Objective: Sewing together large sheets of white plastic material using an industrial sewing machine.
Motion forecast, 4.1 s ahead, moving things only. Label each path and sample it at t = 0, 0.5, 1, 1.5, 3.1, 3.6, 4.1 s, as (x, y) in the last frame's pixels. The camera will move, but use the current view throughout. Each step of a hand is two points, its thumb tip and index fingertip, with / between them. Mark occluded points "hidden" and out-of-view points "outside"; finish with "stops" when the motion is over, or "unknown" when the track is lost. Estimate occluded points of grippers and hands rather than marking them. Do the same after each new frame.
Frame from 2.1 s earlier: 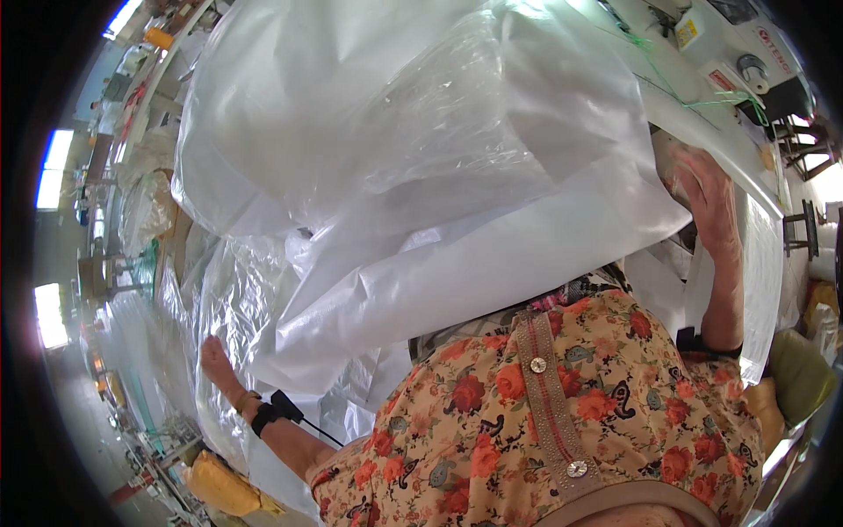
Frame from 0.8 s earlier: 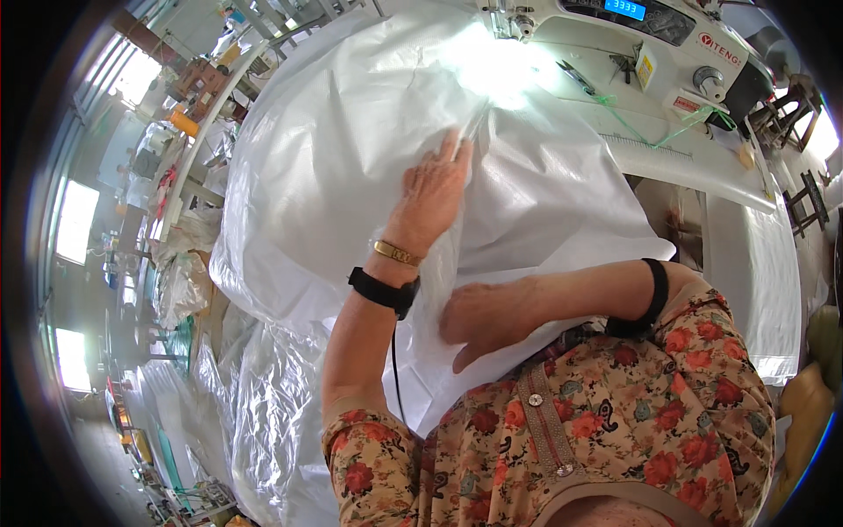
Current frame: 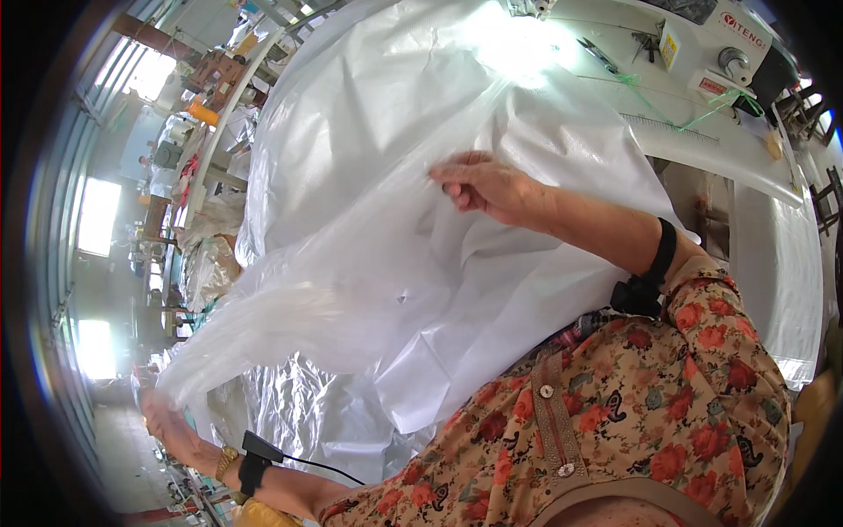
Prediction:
large white woven plastic sheet: (421, 204) (421, 204) (421, 204) (372, 146) (327, 107) (341, 113) (353, 143)
clear plastic film sheet: (336, 270) (371, 268) (431, 240) (446, 215) (361, 122) (374, 138) (368, 167)
left hand: (151, 405)/(152, 398) (254, 357)/(236, 328) (499, 260)/(505, 229) (446, 200)/(443, 169) (372, 195)/(361, 175) (440, 270)/(413, 235) (430, 328)/(437, 323)
right hand: (435, 170)/(441, 181) (456, 186)/(441, 189) (616, 300)/(570, 264) (576, 169)/(538, 139) (403, 157)/(396, 134) (397, 195)/(390, 164) (495, 178)/(492, 164)

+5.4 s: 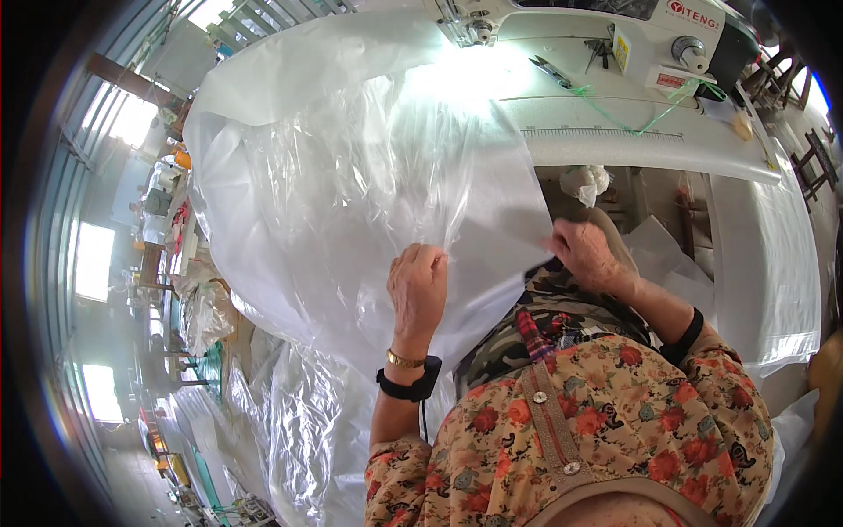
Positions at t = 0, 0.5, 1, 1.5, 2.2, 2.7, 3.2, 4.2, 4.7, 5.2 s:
large white woven plastic sheet: (362, 198) (367, 194) (366, 185) (366, 185) (366, 185) (366, 185) (366, 185) (361, 198) (350, 210) (346, 222)
left hand: (446, 260)/(440, 259) (475, 274)/(475, 259) (439, 251)/(417, 249) (462, 251)/(466, 256) (365, 236)/(366, 250) (381, 244)/(371, 239) (500, 240)/(470, 214) (483, 221)/(482, 227) (485, 228)/(483, 228) (481, 243)/(475, 248)
right hand: (549, 240)/(559, 241) (461, 253)/(456, 258) (471, 262)/(467, 264) (459, 256)/(462, 239) (475, 249)/(477, 260) (480, 241)/(476, 245) (466, 264)/(461, 271) (504, 231)/(498, 233) (497, 269)/(503, 266) (499, 289)/(497, 283)

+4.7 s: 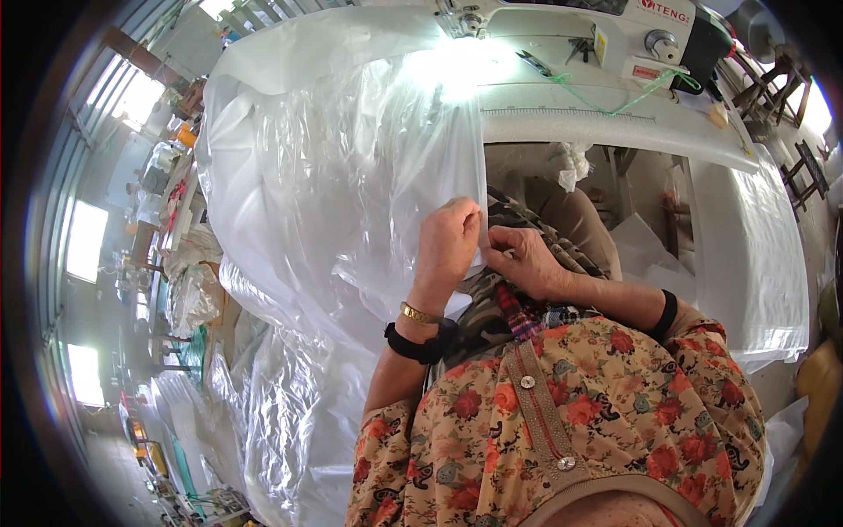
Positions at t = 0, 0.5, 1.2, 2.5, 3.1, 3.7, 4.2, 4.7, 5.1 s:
large white woven plastic sheet: (342, 182) (336, 192) (330, 209) (358, 217) (369, 163) (370, 127) (354, 104) (336, 111) (345, 114)
clear plastic film sheet: (369, 191) (363, 196) (363, 202) (384, 214) (389, 175) (389, 147) (373, 128) (351, 126) (367, 129)
left hand: (476, 213)/(474, 213) (471, 227)/(465, 232) (482, 266)/(485, 257) (483, 282)/(486, 239) (548, 240)/(553, 229) (503, 260)/(510, 242) (469, 189)/(475, 176) (465, 116)/(463, 100) (455, 278)/(437, 232)
right hand: (485, 255)/(493, 253) (486, 276)/(485, 270) (511, 234)/(511, 226) (486, 89)/(467, 85) (489, 82)/(490, 77) (485, 98)/(492, 89) (477, 109)/(487, 90) (476, 105)/(479, 90) (496, 95)/(492, 72)

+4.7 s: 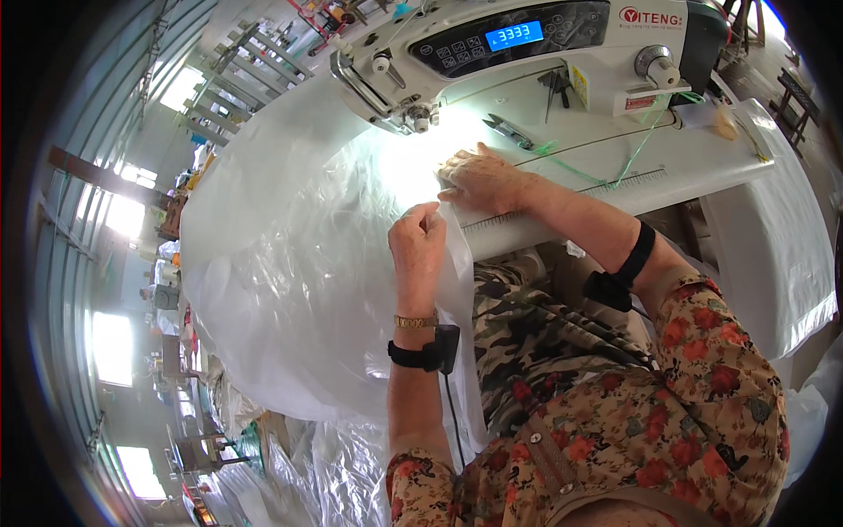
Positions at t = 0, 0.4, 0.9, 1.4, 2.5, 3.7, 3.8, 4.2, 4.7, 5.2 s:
large white woven plastic sheet: (316, 263) (325, 280) (344, 308) (355, 324) (355, 324) (355, 324) (377, 346) (368, 372) (368, 375) (354, 348)
clear plastic film sheet: (336, 257) (351, 268) (355, 300) (361, 308) (368, 323) (394, 348) (394, 352) (385, 364) (383, 369) (354, 346)
left hand: (438, 219)/(430, 199) (472, 372)/(443, 343) (526, 404)/(514, 412) (445, 351)/(429, 342) (398, 320)/(402, 310) (473, 367)/(473, 364) (478, 363)/(478, 364) (498, 360)/(501, 360) (488, 367)/(489, 373) (474, 379)/(474, 379)
right hand: (445, 199)/(443, 176) (460, 185)/(449, 163) (465, 324)/(461, 314) (529, 240)/(522, 240) (432, 369)/(424, 375) (531, 314)/(539, 282) (541, 322)/(546, 304) (520, 409)/(528, 404) (523, 436)/(521, 430) (449, 342)/(440, 329)

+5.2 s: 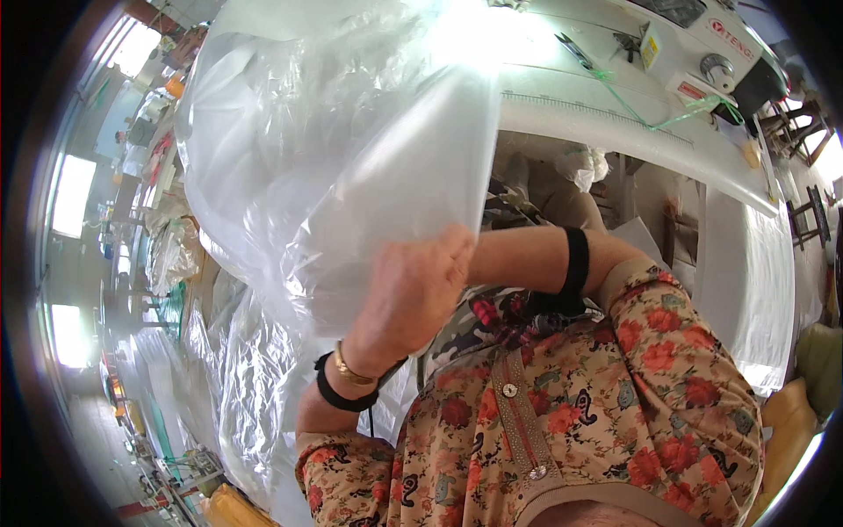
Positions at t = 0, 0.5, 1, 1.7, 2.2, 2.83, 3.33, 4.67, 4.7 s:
large white woven plastic sheet: (336, 165) (340, 198) (344, 183) (355, 93) (335, 91) (332, 112) (328, 91) (340, 94) (340, 95)
clear plastic film sheet: (342, 152) (344, 179) (349, 165) (360, 99) (348, 93) (375, 107) (365, 83) (396, 111) (397, 113)
left hand: (465, 243)/(461, 247) (479, 267)/(480, 263) (468, 270)/(473, 242) (474, 186)/(482, 188) (486, 80)/(484, 90) (474, 248)/(481, 225) (278, 170)/(261, 177) (495, 150)/(478, 134) (499, 149)/(480, 132)
right hand: (432, 215)/(426, 199) (519, 101)/(520, 94) (508, 64)/(512, 52) (504, 72)/(513, 57) (498, 70)/(505, 53) (502, 77)/(515, 62) (474, 139)/(472, 148) (501, 132)/(493, 143) (501, 131)/(493, 142)

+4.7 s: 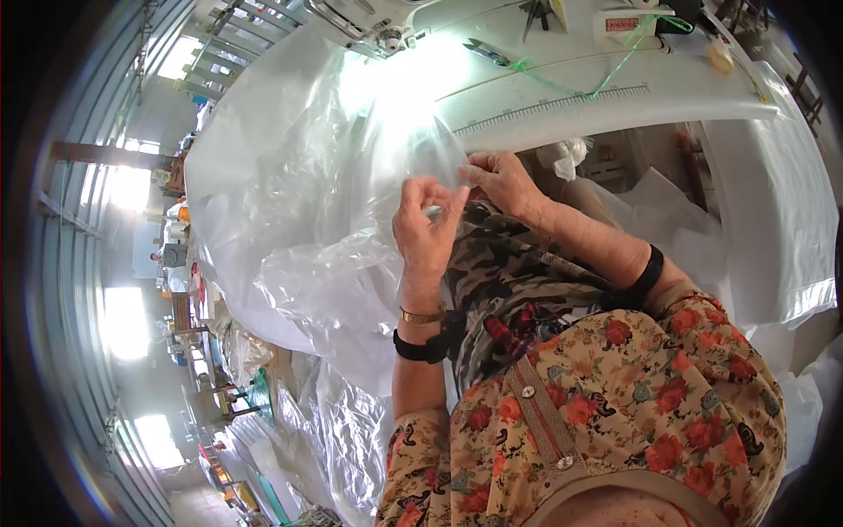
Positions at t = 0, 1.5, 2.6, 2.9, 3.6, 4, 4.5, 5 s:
large white woven plastic sheet: (310, 211) (309, 203) (320, 226) (325, 211) (310, 182) (291, 189) (286, 192) (284, 197)
clear plastic film sheet: (356, 211) (355, 211) (363, 229) (374, 220) (364, 203) (347, 200) (327, 201) (322, 199)
left hand: (461, 194)/(439, 184) (434, 241)/(431, 219) (467, 183)/(478, 182) (558, 263)/(561, 231) (470, 200)/(474, 190) (454, 194)/(458, 192) (429, 113)/(423, 112) (429, 99)/(417, 102)
right hand: (462, 168)/(462, 180) (463, 175)/(475, 188) (465, 168)/(486, 173) (462, 167)/(469, 180) (440, 118)/(451, 101) (441, 123)/(449, 104) (448, 108)/(450, 98) (435, 103)/(435, 95)

